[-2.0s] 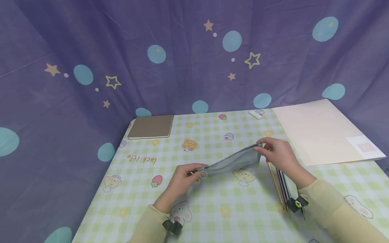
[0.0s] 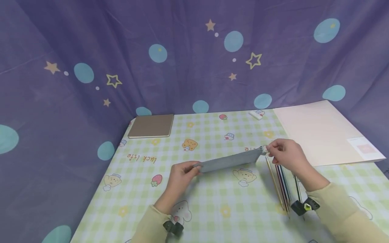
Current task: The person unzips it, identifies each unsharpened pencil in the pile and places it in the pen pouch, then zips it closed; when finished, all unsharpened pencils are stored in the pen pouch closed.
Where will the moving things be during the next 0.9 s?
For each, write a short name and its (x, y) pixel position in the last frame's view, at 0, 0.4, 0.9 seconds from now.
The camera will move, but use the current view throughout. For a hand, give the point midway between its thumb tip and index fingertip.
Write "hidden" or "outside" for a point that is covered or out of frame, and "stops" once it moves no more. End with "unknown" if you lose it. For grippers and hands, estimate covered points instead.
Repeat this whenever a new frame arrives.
right hand: (263, 149) (267, 149) (264, 161)

